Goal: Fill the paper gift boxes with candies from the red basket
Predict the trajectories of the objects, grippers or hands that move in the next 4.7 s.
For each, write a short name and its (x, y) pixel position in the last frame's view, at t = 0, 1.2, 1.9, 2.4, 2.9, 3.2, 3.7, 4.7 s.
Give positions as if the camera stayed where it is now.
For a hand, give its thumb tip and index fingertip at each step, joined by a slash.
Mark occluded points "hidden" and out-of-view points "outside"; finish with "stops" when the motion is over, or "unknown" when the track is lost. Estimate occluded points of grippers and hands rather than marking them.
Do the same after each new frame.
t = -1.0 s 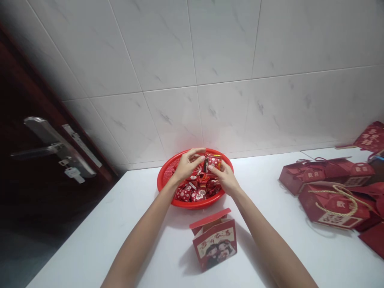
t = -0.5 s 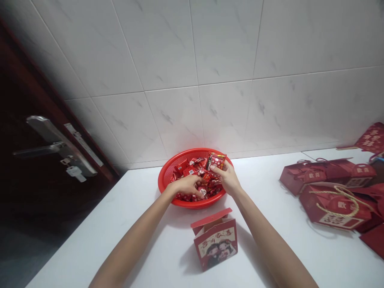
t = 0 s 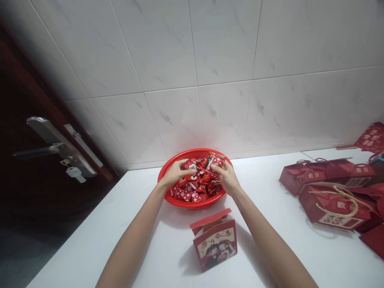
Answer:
left hand: (199, 172)/(197, 166) (205, 169)/(209, 156) (205, 170)/(208, 170) (206, 176)/(208, 173) (204, 165)/(201, 155) (207, 167)/(204, 160) (207, 166)/(205, 165) (207, 168)/(203, 162)

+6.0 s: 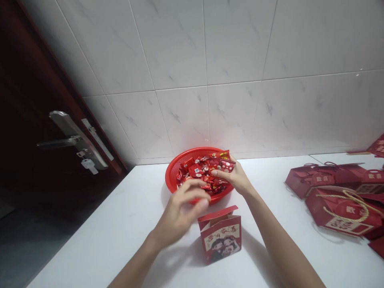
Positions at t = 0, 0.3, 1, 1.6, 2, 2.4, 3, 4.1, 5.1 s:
red gift box with cartoon couple: (220, 237) (221, 237) (224, 247) (224, 248) (224, 246) (224, 244) (227, 245) stops
handful of red wrapped candies: (223, 163) (227, 161) (245, 212) (236, 217) (227, 166) (223, 166) (224, 168) (225, 225) (222, 227)
left hand: (207, 200)/(211, 201) (206, 232)/(215, 225) (218, 247)/(218, 219) (220, 249)/(218, 218) (221, 247)/(217, 221) (221, 243)/(218, 220) (222, 241)/(220, 219) (223, 245)/(223, 213) (222, 245)/(222, 213)
right hand: (212, 171)/(214, 156) (216, 170)/(217, 155) (240, 244)/(225, 196) (225, 242)/(218, 200) (215, 174)/(216, 162) (212, 173)/(215, 161) (212, 173)/(212, 165) (220, 239)/(220, 227) (221, 232)/(220, 220)

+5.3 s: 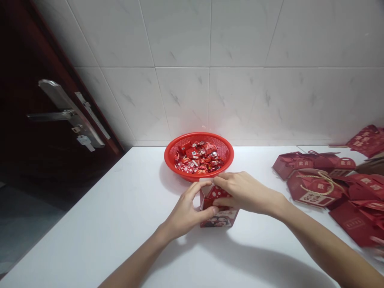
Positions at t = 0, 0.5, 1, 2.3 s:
handful of red wrapped candies: (217, 194) (217, 213) hidden hidden
left hand: (215, 207)/(215, 184) (217, 219)/(217, 197) (210, 197)/(214, 186) (208, 188)/(206, 181)
right hand: (215, 199)/(217, 193) (230, 201)/(230, 192) (233, 196)/(228, 183) (232, 195)/(227, 190)

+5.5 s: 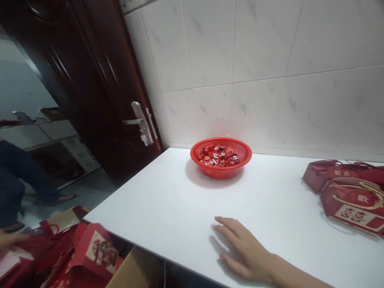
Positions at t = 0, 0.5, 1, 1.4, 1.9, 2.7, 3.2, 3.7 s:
red gift box with pink panel: hidden hidden (91, 204) (209, 181) (222, 190) (220, 194) stops
right hand: (226, 256)/(214, 229) (226, 256)/(214, 230) (226, 249)/(216, 225) (229, 216)/(236, 189) (234, 203)/(235, 190) (229, 208)/(231, 197) (228, 211)/(231, 192) (229, 211)/(230, 192)

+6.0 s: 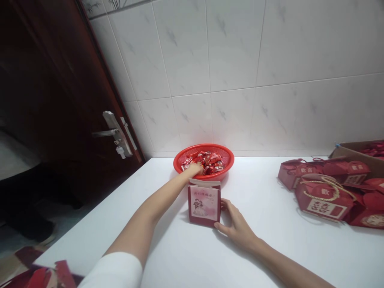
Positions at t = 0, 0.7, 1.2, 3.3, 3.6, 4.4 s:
red and white wrapped candies: hidden hidden (195, 153) (223, 148) stops
right hand: (216, 223)/(216, 201) (216, 221)/(216, 200) (217, 222)/(217, 199) (218, 149)/(221, 150) stops

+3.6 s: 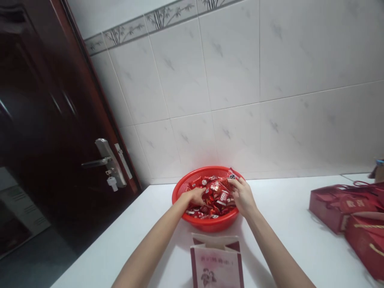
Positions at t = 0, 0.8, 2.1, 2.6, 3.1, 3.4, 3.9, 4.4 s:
left hand: (205, 209)/(209, 192) (207, 199)/(208, 191) (206, 174)/(201, 180) (206, 177)/(206, 181) (209, 193)/(203, 190) (210, 176)/(210, 176) (201, 177)/(204, 182) (205, 197)/(207, 192)

